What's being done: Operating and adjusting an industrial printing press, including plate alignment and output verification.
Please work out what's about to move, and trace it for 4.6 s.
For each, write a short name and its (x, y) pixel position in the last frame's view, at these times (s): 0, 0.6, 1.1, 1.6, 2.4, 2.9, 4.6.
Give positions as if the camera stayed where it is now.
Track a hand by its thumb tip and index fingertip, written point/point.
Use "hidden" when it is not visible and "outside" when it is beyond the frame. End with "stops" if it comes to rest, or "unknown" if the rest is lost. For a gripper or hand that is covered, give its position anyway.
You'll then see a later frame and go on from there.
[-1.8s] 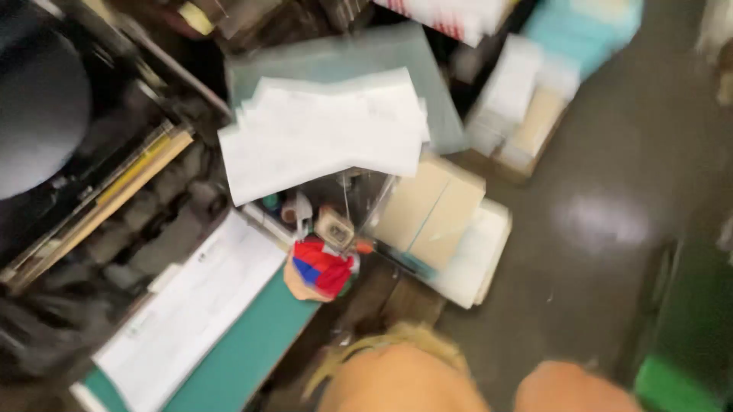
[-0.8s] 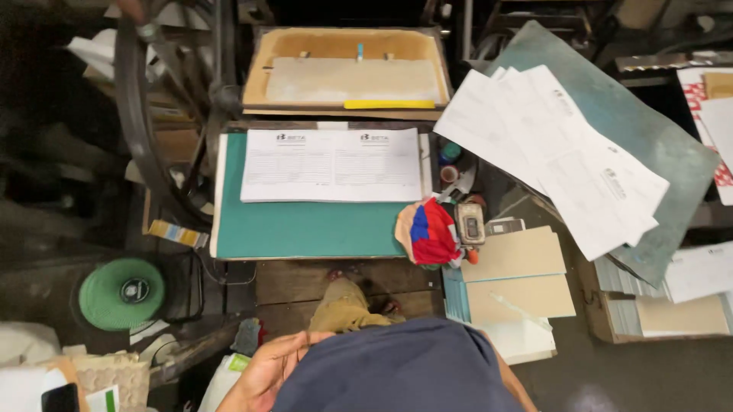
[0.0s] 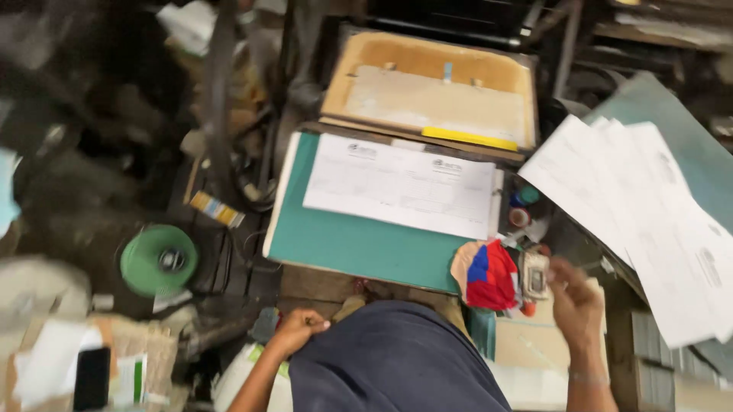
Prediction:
white BETA form sheet: (670, 240) (647, 225) (644, 220) (636, 208) (603, 209) (567, 192) (429, 106)
left hand: (329, 327)/(326, 328) (331, 230)/(308, 209) (355, 223)/(321, 180) (361, 225)/(322, 182) (516, 188)/(532, 136) (493, 156)/(516, 146) (245, 6)/outside
right hand: (551, 278)/(552, 265) (586, 239)/(620, 222) (637, 244)/(638, 234) (622, 241)/(627, 229) (608, 233)/(611, 220) (614, 259)/(607, 247) (488, 113)/(482, 114)

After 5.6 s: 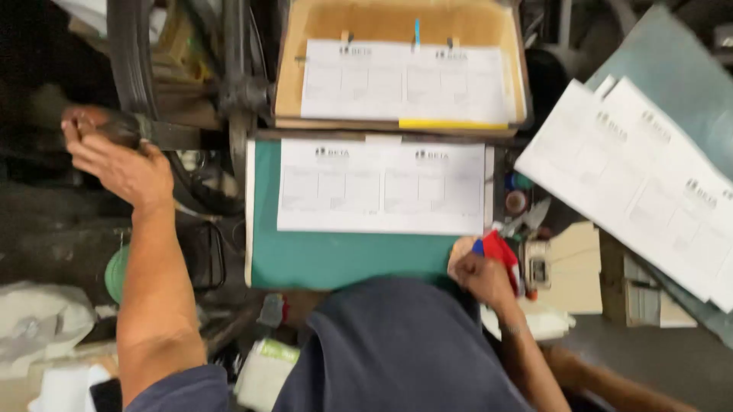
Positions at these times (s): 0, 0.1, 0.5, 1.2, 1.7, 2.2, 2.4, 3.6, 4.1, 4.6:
white BETA form sheet: (403, 84) (403, 84) (403, 84) (403, 84) (403, 84) (403, 84) (403, 84) (403, 84) (412, 99) (378, 171)
press lever with reddish handle: (101, 124) (119, 180) (136, 222) (125, 241) (126, 236) (133, 232) (136, 223) hidden (160, 6) (160, 6)
left hand: (142, 152)/(91, 136) (152, 198)/(100, 188) (169, 237)/(119, 223) (175, 236)/(107, 230) (176, 233)/(108, 225) (174, 234)/(112, 225) (160, 227)/(103, 219) unknown
right hand: (457, 265)/(460, 269) (458, 262)/(461, 268) (459, 266)/(461, 270) (453, 268)/(456, 272) (454, 272)/(456, 274) (456, 271)/(457, 273) (459, 268)/(460, 271) (455, 262)/(454, 268) (471, 273)/(470, 272) (528, 291)/(547, 284)

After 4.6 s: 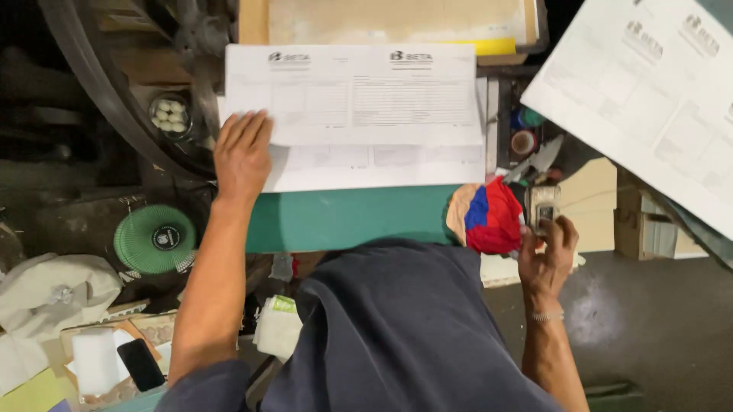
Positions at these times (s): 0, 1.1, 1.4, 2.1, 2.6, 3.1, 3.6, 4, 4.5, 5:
white BETA form sheet: (350, 95) (336, 126) (346, 134) (337, 134) (335, 128) (336, 133) (341, 122) (338, 117) (332, 115) (335, 133)
loose pile of BETA forms: (647, 92) (647, 92) (647, 92) (647, 92) (647, 92) (647, 92) (690, 104) (695, 93) (677, 79) (682, 97)
small metal tweezers: hidden hidden hidden hidden hidden (546, 170) (697, 141) (689, 131) outside (689, 157)
left hand: (258, 135)/(267, 119) (239, 192)/(234, 185) (244, 196)/(236, 188) (246, 204)/(240, 196) (244, 199)/(238, 190) (243, 203)/(234, 193) (237, 184)/(241, 186) (235, 177)/(239, 183) (231, 185)/(233, 191) (231, 194)/(239, 201)
right hand: (524, 230)/(545, 221) (521, 225)/(559, 205) (524, 228)/(562, 210) (543, 211)/(573, 204) (525, 150)/(546, 153) (546, 181)/(547, 177) (660, 136)/(687, 150) (655, 132)/(683, 141) outside/(722, 138) (695, 166)/(678, 171)

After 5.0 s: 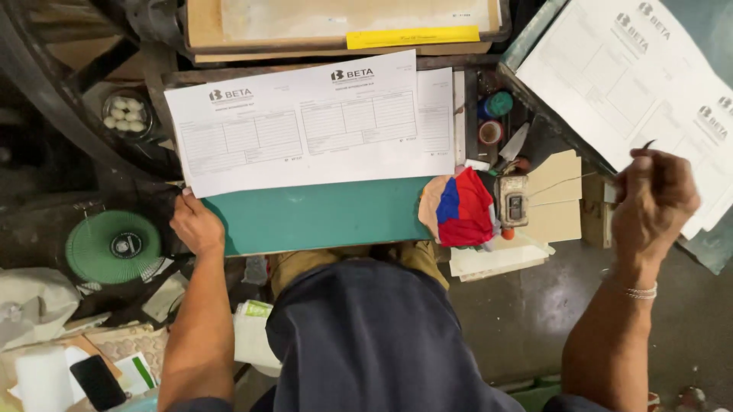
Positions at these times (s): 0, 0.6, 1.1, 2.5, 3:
white BETA form sheet: (295, 122) (293, 111) (279, 106) hidden hidden
small metal tweezers: (645, 149) (611, 112) outside outside outside
left hand: (185, 188)/(196, 196) (183, 178)/(194, 189) (4, 67)/(11, 61) outside outside
right hand: (649, 157)/(634, 163) (612, 118)/(602, 131) outside outside outside

